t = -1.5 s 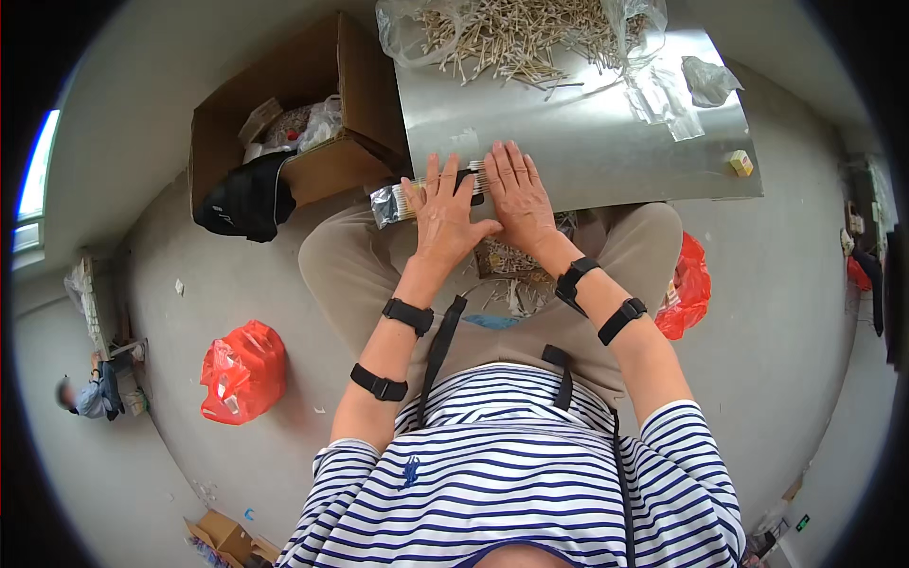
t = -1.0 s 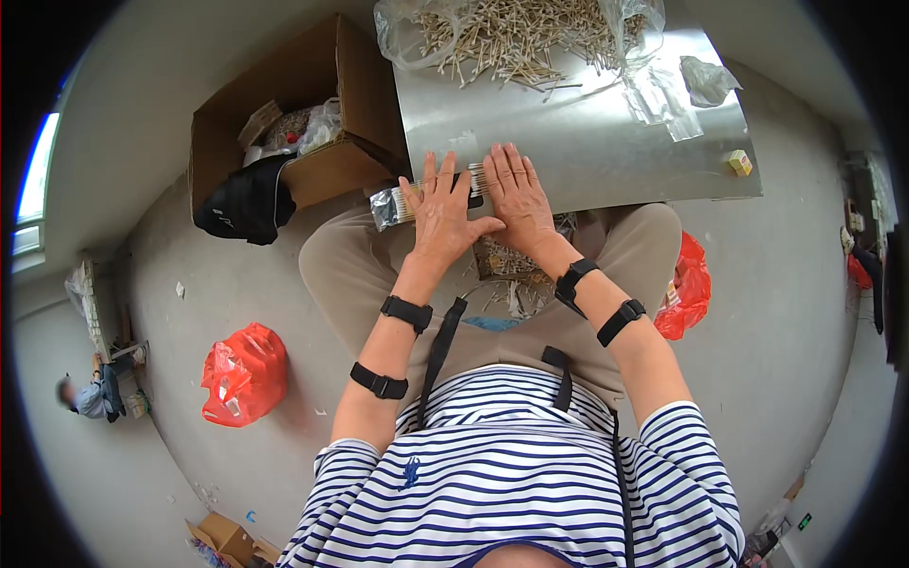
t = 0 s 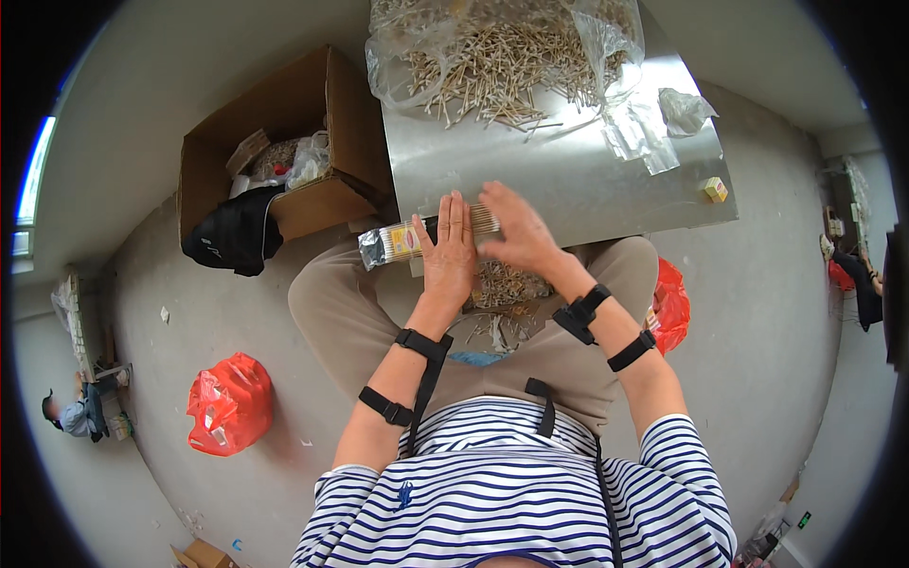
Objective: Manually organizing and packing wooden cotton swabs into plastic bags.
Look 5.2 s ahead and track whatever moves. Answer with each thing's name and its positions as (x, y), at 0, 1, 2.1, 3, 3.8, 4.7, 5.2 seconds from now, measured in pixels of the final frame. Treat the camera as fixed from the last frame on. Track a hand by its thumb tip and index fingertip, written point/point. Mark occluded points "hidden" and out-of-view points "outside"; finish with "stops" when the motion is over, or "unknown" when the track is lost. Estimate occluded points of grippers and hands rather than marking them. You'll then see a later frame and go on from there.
bunch of wooden cotton swabs: (476, 220) hidden (475, 217) (461, 224) (475, 220) (470, 223) (458, 228)
right hand: (487, 243)/(485, 191) (575, 152)/(572, 148) (494, 267)/(484, 199) (471, 264)/(473, 199) (497, 255)/(500, 191) (479, 269)/(480, 203) (468, 266)/(475, 203)

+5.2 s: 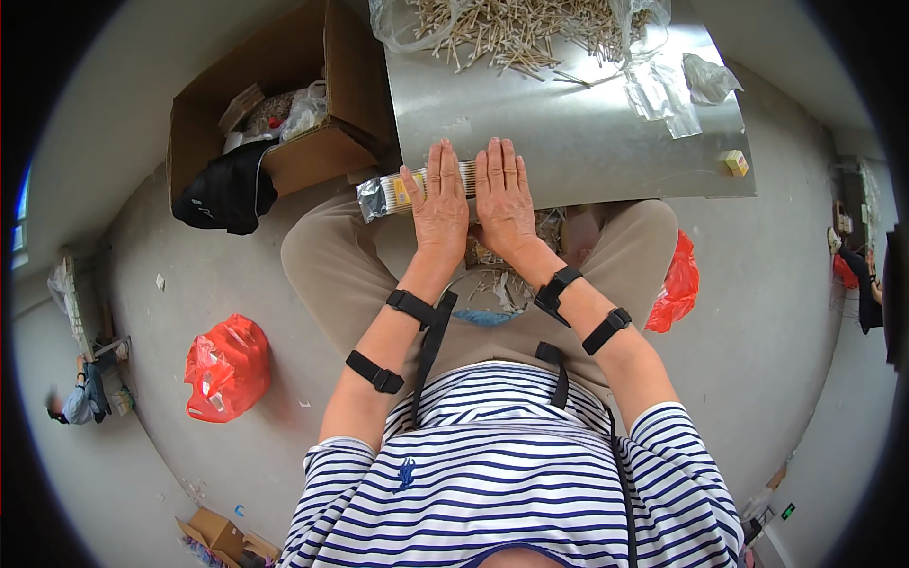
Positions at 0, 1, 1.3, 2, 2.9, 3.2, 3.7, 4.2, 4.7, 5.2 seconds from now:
small clear plastic bag with yellow label: (392, 193) (415, 189) stops
bunch of wooden cotton swabs: (466, 179) (452, 183) (442, 185) (437, 185) (447, 184) (443, 185) (439, 187) (436, 189) (426, 189) (418, 190)
left hand: (453, 209)/(449, 152) (409, 154)/(405, 169) (408, 153)/(406, 170) (410, 154)/(405, 170) (410, 153)/(402, 173) (410, 153)/(402, 172) (376, 161)/(382, 187) (384, 161)/(390, 189) stops
right hand: (475, 219)/(485, 153) (460, 231)/(470, 158) (446, 235)/(457, 160) (436, 239)/(452, 159) (457, 237)/(464, 159) (453, 236)/(454, 160) unknown

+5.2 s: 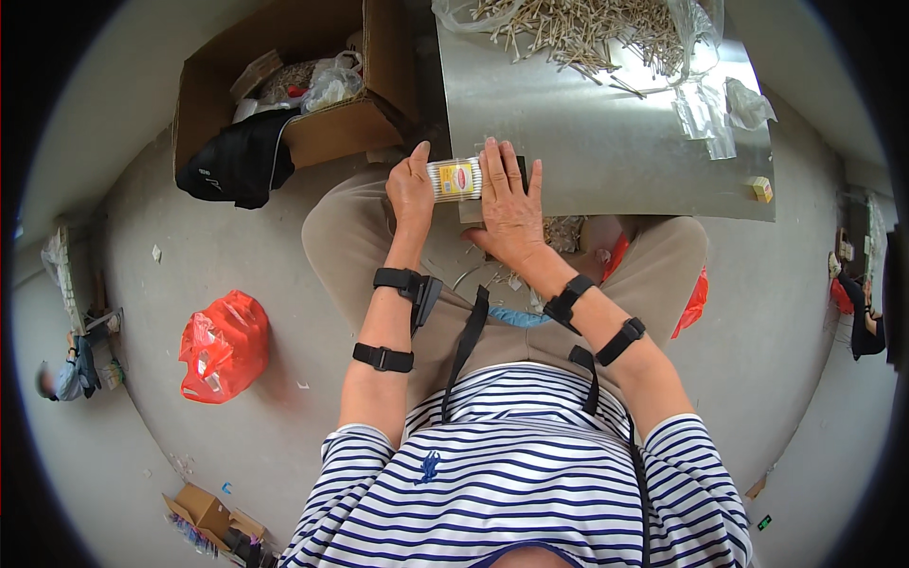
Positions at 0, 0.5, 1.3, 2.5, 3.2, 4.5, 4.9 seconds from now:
small clear plastic bag with yellow label: (454, 179) (448, 180) (449, 179) (431, 180) stops
bunch of wooden cotton swabs: (457, 179) (453, 180) (454, 179) (431, 180) stops
left hand: (420, 143)/(426, 171) (405, 151)/(415, 174) (447, 172)/(430, 171) (437, 173)/(428, 172) stops

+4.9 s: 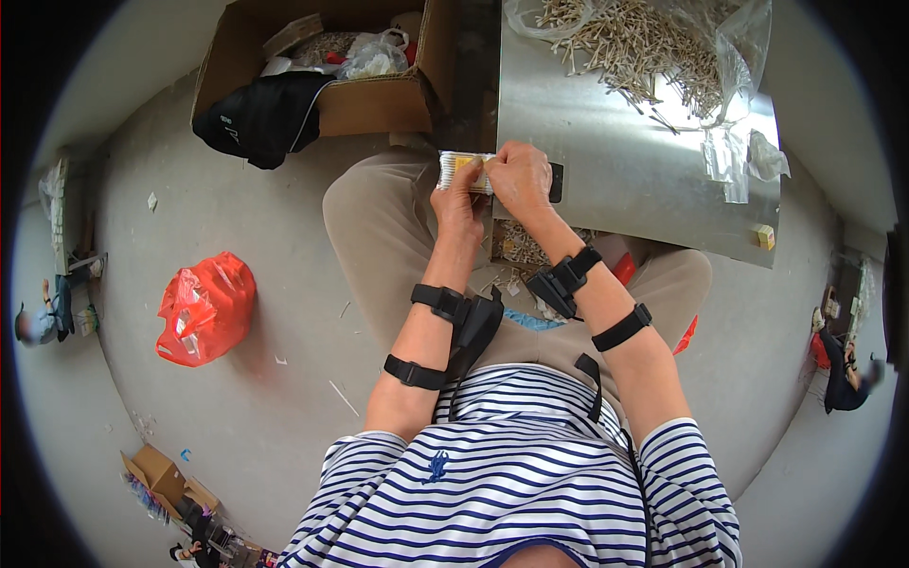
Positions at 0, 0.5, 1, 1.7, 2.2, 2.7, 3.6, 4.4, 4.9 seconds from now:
right hand: (495, 162)/(499, 164) (505, 159)/(507, 163) (493, 184)/(499, 188) (503, 182)/(506, 184) (491, 167)/(497, 170) (508, 166)/(505, 167) (508, 184)/(515, 188) (501, 191)/(502, 196) (504, 177)/(510, 186)

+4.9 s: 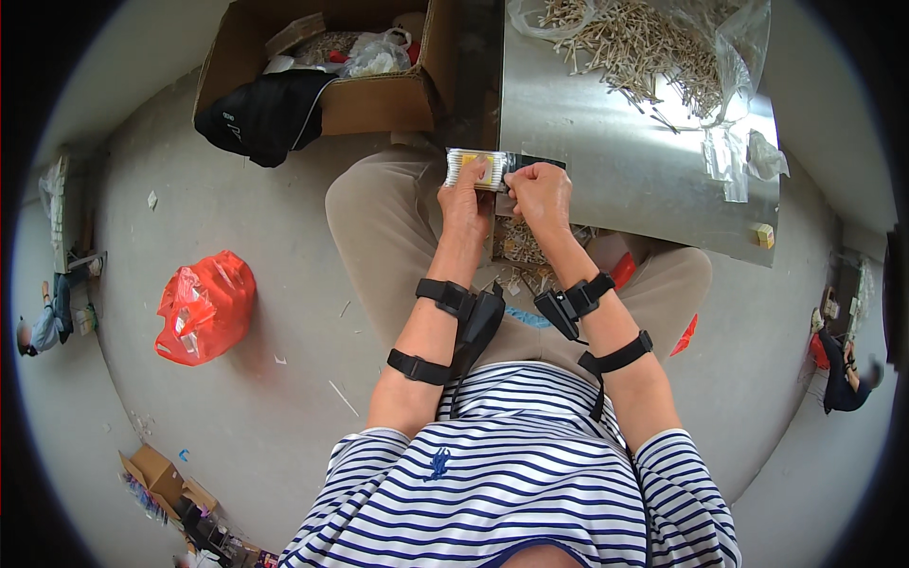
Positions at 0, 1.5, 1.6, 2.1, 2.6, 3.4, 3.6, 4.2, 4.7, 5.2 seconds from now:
small clear plastic bag with yellow label: (477, 169) (437, 166) (436, 162) (493, 122) (539, 131) (649, 172) (645, 175) (589, 101) (585, 106) (632, 204)
bunch of wooden cotton swabs: (477, 169) (437, 166) (436, 162) (493, 122) (539, 131) (649, 172) (645, 175) (589, 101) (585, 106) (631, 207)
left hand: (481, 160)/(474, 160) (438, 150)/(433, 151) (432, 148)/(428, 147) (485, 105)/(491, 104) (538, 115)/(544, 113) (555, 154)/(559, 152) (483, 132)/(488, 132) (442, 122)/(450, 125) (475, 117)/(481, 114) (622, 169)/(632, 159)
right hand: (506, 175)/(512, 184) (471, 165)/(475, 169) (467, 160)/(476, 162) (501, 128)/(512, 93) (595, 113)/(574, 101) (690, 152)/(668, 152) (668, 148)/(659, 151) (589, 77)/(591, 80) (589, 81)/(587, 85) (639, 174)/(626, 182)

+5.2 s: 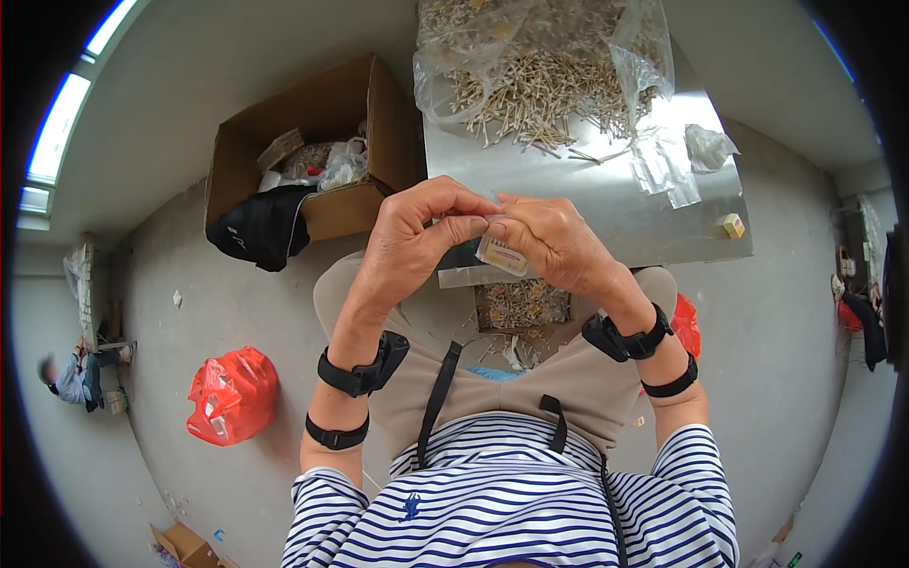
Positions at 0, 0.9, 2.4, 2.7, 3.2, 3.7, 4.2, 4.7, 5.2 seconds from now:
small clear plastic bag with yellow label: (503, 250) (526, 309) (537, 315) (546, 314) (546, 308) (518, 327) (532, 317) (539, 308) (538, 300)
bunch of wooden cotton swabs: (503, 253) (526, 315) (542, 315) (549, 314) (549, 308) (523, 327) (535, 318) (542, 310) (539, 302)
left hand: (480, 225)/(490, 213) (500, 273)/(492, 275) (512, 287)/(516, 257) (496, 291)/(496, 261) (483, 301)/(471, 274) (503, 295)/(500, 252) (490, 299)/(482, 259) (479, 298)/(465, 258) (485, 299)/(477, 239)
right hand: (493, 224)/(505, 232) (564, 299)/(574, 270) (524, 337)/(536, 316) (528, 335)/(535, 312) (531, 327)/(535, 305) (514, 346)/(519, 320) (518, 333)/(521, 313) (523, 322)/(527, 300) (524, 316)/(517, 291)

